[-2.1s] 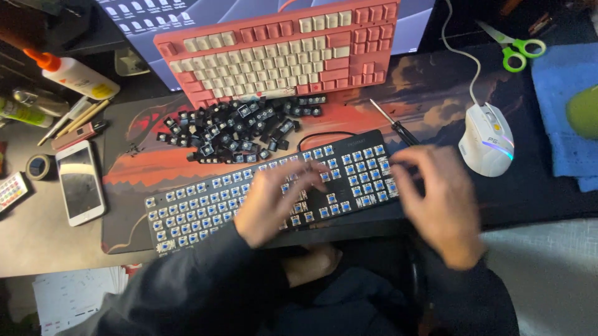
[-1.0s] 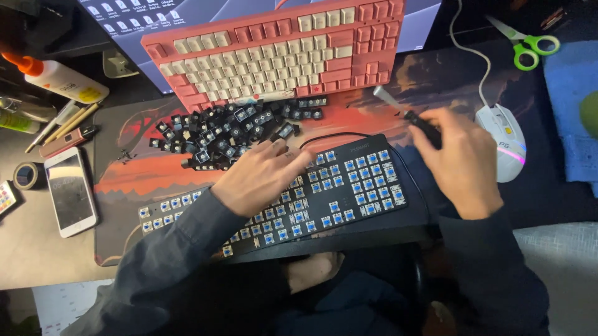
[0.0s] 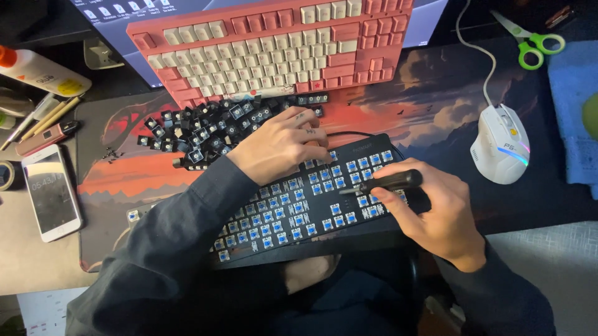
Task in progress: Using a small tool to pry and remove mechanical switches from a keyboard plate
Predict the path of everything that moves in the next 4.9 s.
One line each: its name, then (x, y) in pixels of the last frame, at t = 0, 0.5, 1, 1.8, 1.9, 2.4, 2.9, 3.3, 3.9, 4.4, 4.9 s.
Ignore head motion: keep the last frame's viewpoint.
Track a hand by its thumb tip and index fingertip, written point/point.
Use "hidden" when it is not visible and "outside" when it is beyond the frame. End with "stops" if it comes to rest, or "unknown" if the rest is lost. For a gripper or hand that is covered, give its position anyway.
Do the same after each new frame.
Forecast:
black-handled screwdriver: (381, 184) (373, 179) (358, 188) hidden hidden hidden hidden hidden hidden (389, 158) (420, 120)
left hand: (315, 151)/(327, 157) (313, 148)/(327, 159) (319, 156)/(331, 163) (329, 162)/(328, 160) (329, 161)/(329, 159) (324, 160)/(328, 160) (326, 159)/(329, 158) (329, 160)/(331, 158) (331, 162)/(330, 161) (268, 140)/(272, 140) (81, 168)/(81, 166)
right hand: (376, 193)/(381, 176) (363, 190)/(370, 174) (351, 202)/(344, 189) (368, 194)/(357, 200) (358, 191)/(351, 185) (337, 195)/(359, 186) (360, 186)/(367, 191) (353, 192)/(367, 206) (355, 211)/(359, 219) (409, 175)/(418, 154) (424, 131)/(430, 125)

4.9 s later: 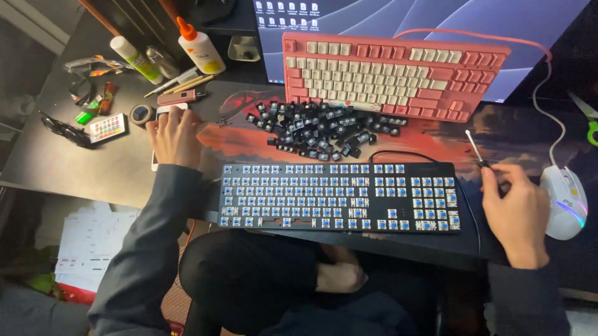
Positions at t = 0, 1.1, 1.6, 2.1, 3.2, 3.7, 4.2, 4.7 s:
black-handled screwdriver: (484, 163) (513, 194) (498, 176) (490, 173) hidden hidden hidden hidden
left hand: (195, 124)/(196, 123) (438, 149)/(437, 151) (435, 155)/(438, 156) (440, 161)/(440, 160) (440, 159)/(438, 158) (439, 162)/(439, 161) (436, 159)/(437, 157) (440, 159)/(440, 161)
right hand: (486, 173)/(493, 170) (518, 189)/(519, 188) (491, 173)/(501, 171) (473, 178)/(488, 165) (488, 177)/(473, 188) (498, 185)/(486, 188) (472, 180)/(471, 184) (484, 178)/(478, 168)

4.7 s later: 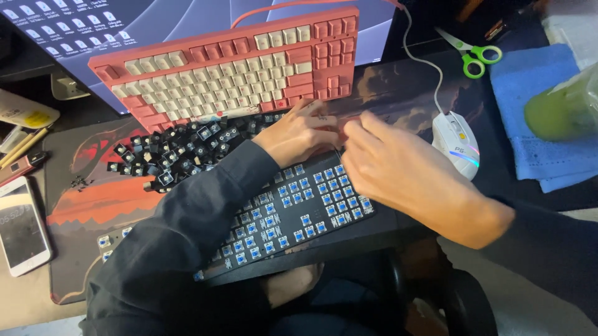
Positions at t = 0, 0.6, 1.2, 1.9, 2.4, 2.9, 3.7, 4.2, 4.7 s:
right hand: (374, 158)/(367, 149) (377, 165)/(361, 168) (377, 152)/(376, 174) (390, 153)/(381, 157) (386, 159)/(362, 165) (374, 157)/(368, 171) (368, 164)/(357, 169) (381, 149)/(364, 154) (381, 152)/(379, 152)

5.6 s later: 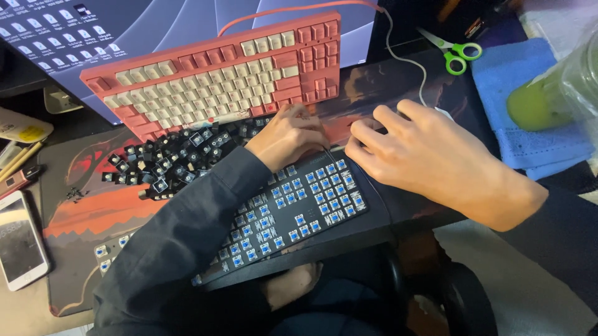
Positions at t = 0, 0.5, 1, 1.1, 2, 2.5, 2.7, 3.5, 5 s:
right hand: (387, 134)/(367, 138) (388, 133)/(374, 144) (387, 142)/(364, 145) (388, 143)/(367, 148) (368, 152)/(375, 154) (363, 154)/(356, 156) (368, 146)/(346, 140) (370, 156)/(346, 155) (374, 154)/(376, 164)

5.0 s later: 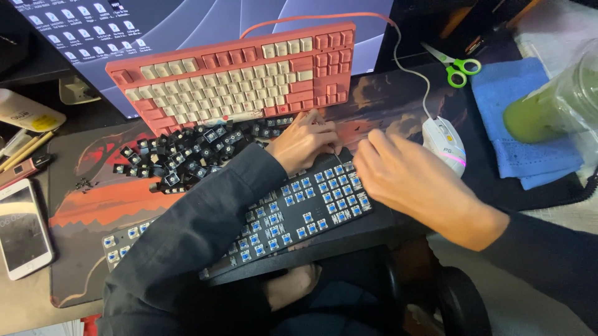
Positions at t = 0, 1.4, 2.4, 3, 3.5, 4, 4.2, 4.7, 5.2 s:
black-handled screwdriver: hidden (461, 205) (386, 196) (364, 207) (361, 215) (352, 222) (351, 212) (367, 206) (386, 236)
thin metal tweezers: (338, 158) hidden (279, 254) (256, 250) (241, 257) (294, 269) (316, 273) (327, 257) (326, 255)
left hand: (336, 146)/(334, 150) (62, 185)/(67, 184) (281, 264)/(274, 252) (259, 251)/(254, 241) (240, 252)/(236, 247) (258, 266)/(237, 251) (315, 281)/(312, 261) (332, 264)/(322, 259) (332, 256)/(322, 258)
right hand: (383, 155)/(384, 165) (462, 214)/(463, 197) (391, 205)/(387, 192) (373, 220)/(366, 206) (370, 222)/(362, 212) (360, 228)/(351, 221) (364, 220)/(357, 210) (377, 215)/(373, 200) (394, 238)/(393, 228)

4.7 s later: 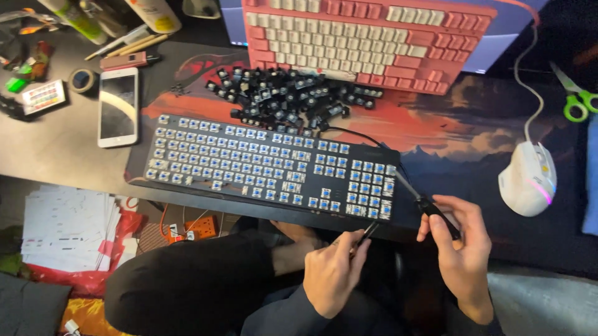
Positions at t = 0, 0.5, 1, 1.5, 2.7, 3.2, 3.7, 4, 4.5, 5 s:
black-handled screwdriver: (425, 203) (439, 237) (429, 235) (417, 226) (417, 223) (409, 220) (398, 225) (399, 220) (400, 219) (389, 218)
left hand: (368, 244)/(360, 235) (369, 238)/(358, 236) (370, 239)/(359, 243) (375, 238)/(364, 249) (376, 238)/(365, 247) (377, 236)/(365, 246) (374, 239)/(365, 240) (376, 234)/(364, 244) (374, 236)/(363, 240) (374, 236)/(363, 239)
right hand: (434, 216)/(435, 200) (449, 241)/(448, 232) (427, 239)/(433, 231) (410, 229)/(417, 220) (412, 224)/(419, 216) (398, 231)/(399, 217) (377, 239)/(392, 229) (407, 235)/(409, 230) (391, 236)/(423, 229) (382, 217)/(418, 220)

